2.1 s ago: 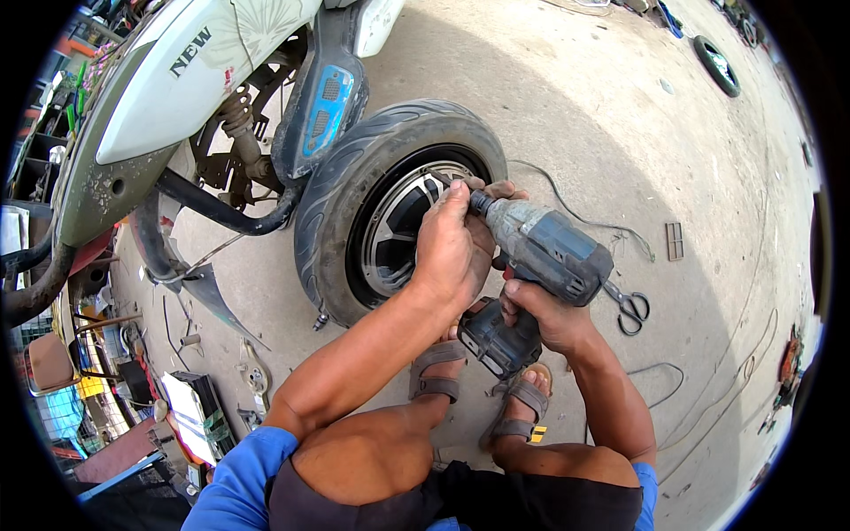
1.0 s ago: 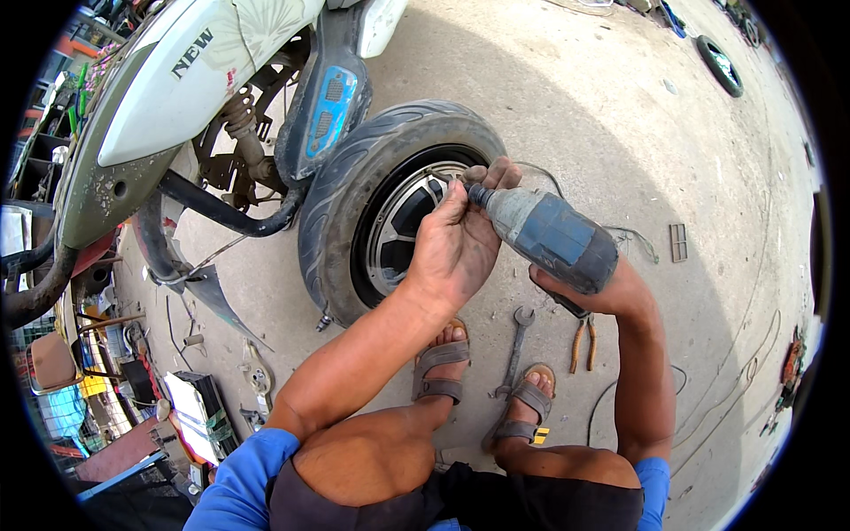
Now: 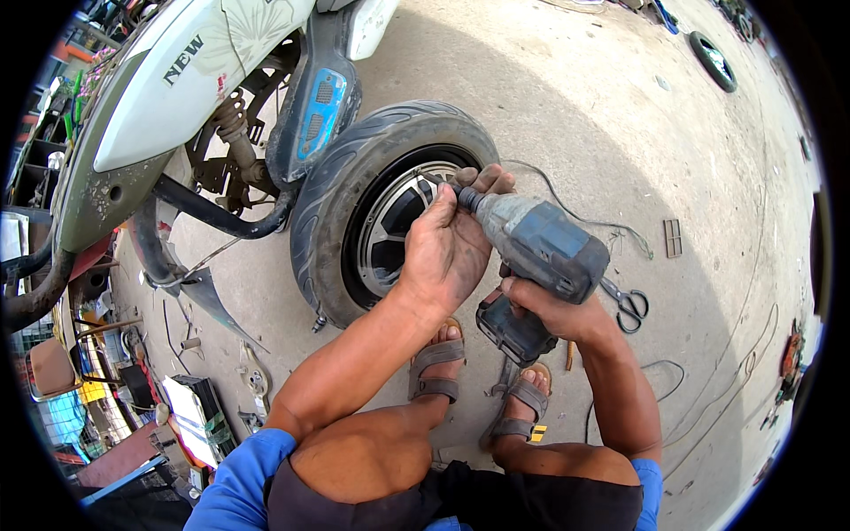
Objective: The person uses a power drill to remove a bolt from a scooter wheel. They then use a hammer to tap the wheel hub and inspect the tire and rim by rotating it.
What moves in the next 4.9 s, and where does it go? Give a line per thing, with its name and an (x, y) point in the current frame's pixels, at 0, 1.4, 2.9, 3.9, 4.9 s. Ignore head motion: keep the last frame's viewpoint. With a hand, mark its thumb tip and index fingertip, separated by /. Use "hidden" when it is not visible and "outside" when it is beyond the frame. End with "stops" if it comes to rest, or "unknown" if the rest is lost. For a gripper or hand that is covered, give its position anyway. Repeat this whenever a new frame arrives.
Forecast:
cordless power drill: (538, 255) (505, 382) (498, 390) (505, 385) (511, 395)
left hand: (438, 182)/(472, 172) (542, 297)/(542, 319) (539, 307)/(537, 327) (539, 306)/(536, 324) (550, 325)/(546, 340)
right hand: (509, 286)/(509, 272) (490, 390)/(484, 368) (414, 170)/(428, 178) (559, 222)/(567, 227) (518, 396)/(526, 365)

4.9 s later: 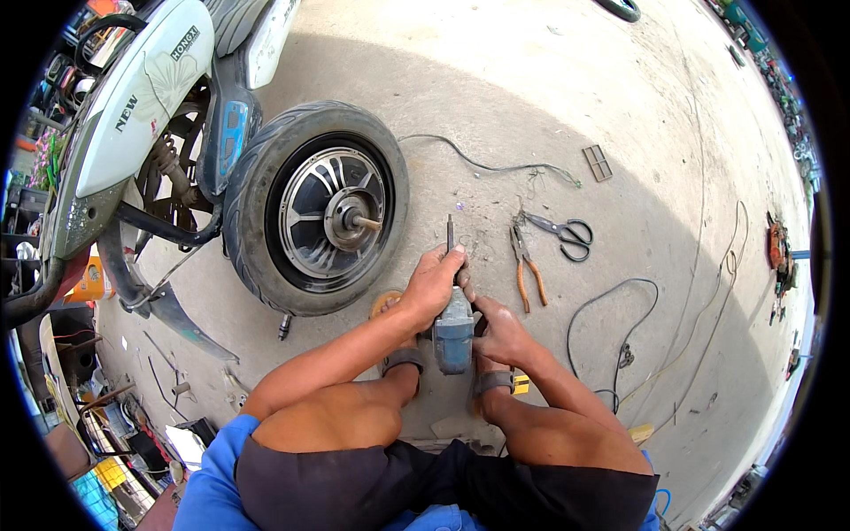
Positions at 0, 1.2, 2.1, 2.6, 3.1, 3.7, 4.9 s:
cordless power drill: (454, 332) (473, 362) (467, 356) (568, 298) (658, 305) (655, 314) (663, 324)
left hand: (463, 247)/(467, 265) (487, 273)/(493, 293) (475, 276)/(490, 290) (478, 250)/(485, 259) (447, 223)/(453, 228) (458, 266)/(457, 274) (445, 303)/(441, 308)
right hand: (468, 336)/(468, 303) (472, 358)/(471, 328) (454, 354)/(450, 322) (531, 313)/(546, 278) (644, 305)/(652, 301) (648, 312)/(652, 310) (665, 317)/(670, 320)

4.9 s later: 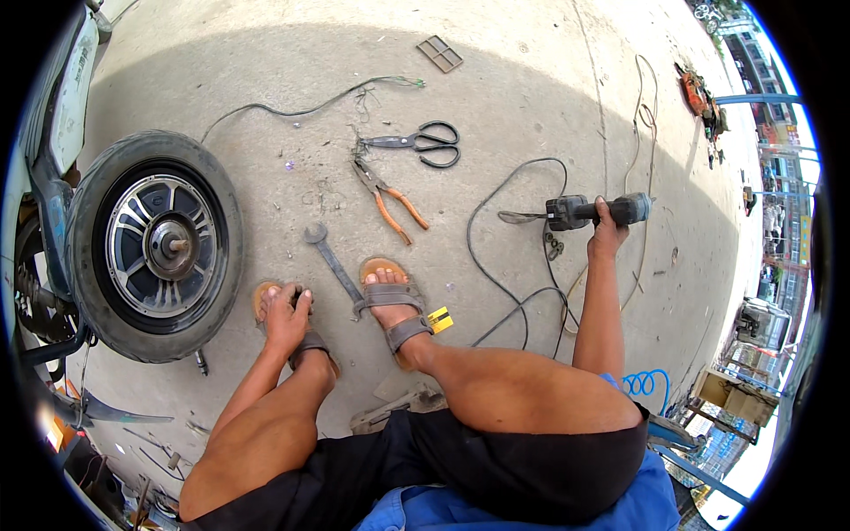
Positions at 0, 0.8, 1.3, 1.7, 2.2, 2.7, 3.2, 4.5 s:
left hand: (307, 292)/(307, 298) (314, 298)/(309, 298) (286, 284)/(288, 285) (304, 315)/(302, 306) (298, 312)/(300, 309) (301, 315)/(302, 310) (298, 309)/(296, 305) (258, 316)/(261, 310)
right hand: (598, 199)/(605, 200) (608, 208)/(613, 211) (549, 222)/(551, 228) (372, 255)/(376, 249) (351, 285)/(350, 282) (347, 329)/(350, 327) (343, 350)/(348, 340) (335, 356)/(335, 351)

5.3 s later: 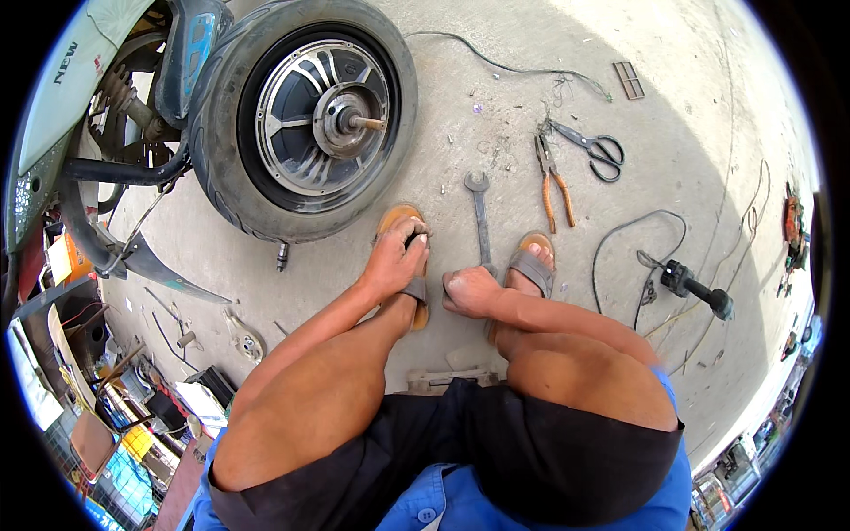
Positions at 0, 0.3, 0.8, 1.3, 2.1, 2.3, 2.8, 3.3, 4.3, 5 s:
handful of small screws: hidden hidden hidden hidden hidden hidden (535, 167) (563, 148) (609, 116) (606, 106)
left hand: (425, 237)/(428, 233) (447, 242)/(450, 238) (482, 201)/(477, 192) (464, 175)/(447, 172) (473, 119)/(456, 124) (471, 121)/(454, 125) (520, 143)/(507, 145) (540, 191)/(524, 179) (520, 194)/(505, 190) (514, 194)/(503, 189)
right hand: (450, 294)/(458, 288) (470, 251)/(461, 257) (505, 184)/(503, 199) (526, 148)/(536, 155) (513, 135)/(519, 146) (516, 144)/(518, 159) (537, 145)/(522, 158) (553, 144)/(548, 165) (617, 105)/(605, 105) (604, 93)/(600, 99)

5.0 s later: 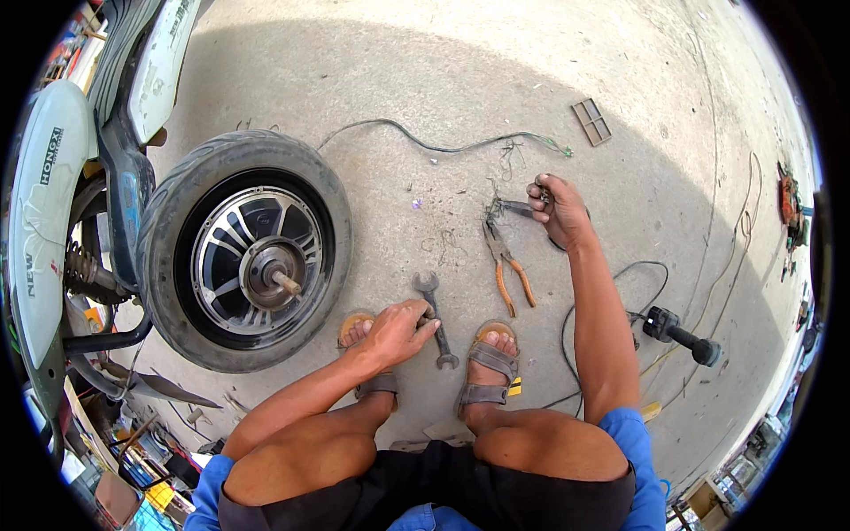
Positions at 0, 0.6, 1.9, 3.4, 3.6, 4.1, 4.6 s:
handful of small screws: (545, 196) (512, 210) hidden hidden hidden (445, 183) (526, 169)
left hand: (437, 324)/(428, 317) (437, 326)/(428, 319) (419, 323)/(409, 316) (420, 321)/(407, 316) (417, 322)/(405, 315) stops
right hand: (541, 181)/(538, 188) (508, 217)/(506, 206) (503, 141)/(518, 146) (461, 181)/(470, 179) (454, 190)/(466, 184) (426, 164)/(422, 179) (401, 186)/(415, 182)

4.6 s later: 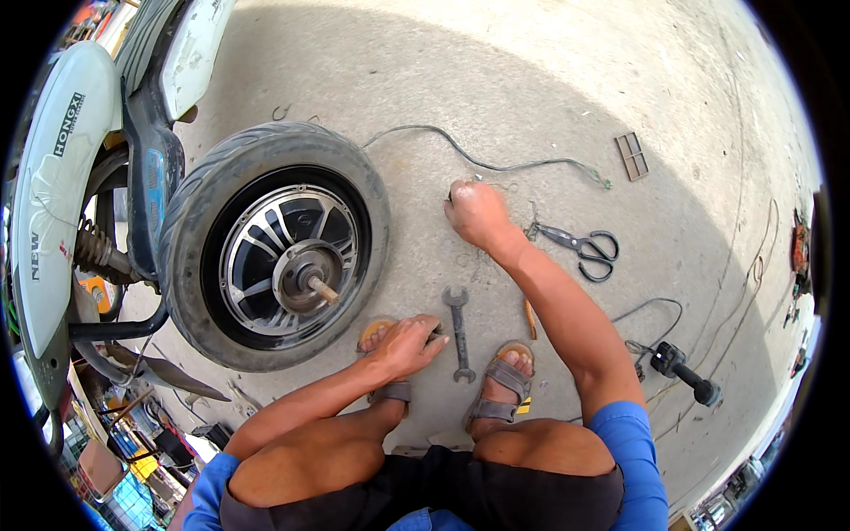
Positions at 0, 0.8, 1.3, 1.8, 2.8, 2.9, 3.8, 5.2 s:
scooter wheel with hub motor: (279, 248) (279, 248) (279, 248) (279, 248) (279, 248) (279, 248) (292, 251) (352, 253)
open-end wrench: (460, 335) (460, 335) (460, 335) (486, 308) (604, 256) (602, 257) (600, 317) (555, 429)
orange-handled pliers: (530, 316) (530, 316) (530, 316) (530, 316) (619, 271) (617, 272) (603, 364) (603, 364)
black-handled scissors: (582, 247) (582, 247) (582, 247) (582, 247) (630, 246) (630, 247) (611, 347) (611, 347)
handful of small screws: (564, 199) (650, 198) (644, 203) stops
left hand: (446, 340)/(434, 332) (450, 339)/(436, 334) (459, 344)/(444, 338) (462, 351)/(451, 345) (433, 352)/(422, 339) (424, 354)/(414, 341) (171, 352)/(141, 332) (316, 445)/(226, 399)
right hand: (448, 203)/(462, 201) (645, 202)/(646, 194) (493, 313)/(506, 311) (487, 326)/(499, 326) (603, 271)/(613, 269) (607, 274)/(615, 271) (598, 361)/(602, 357) (445, 413)/(451, 366)

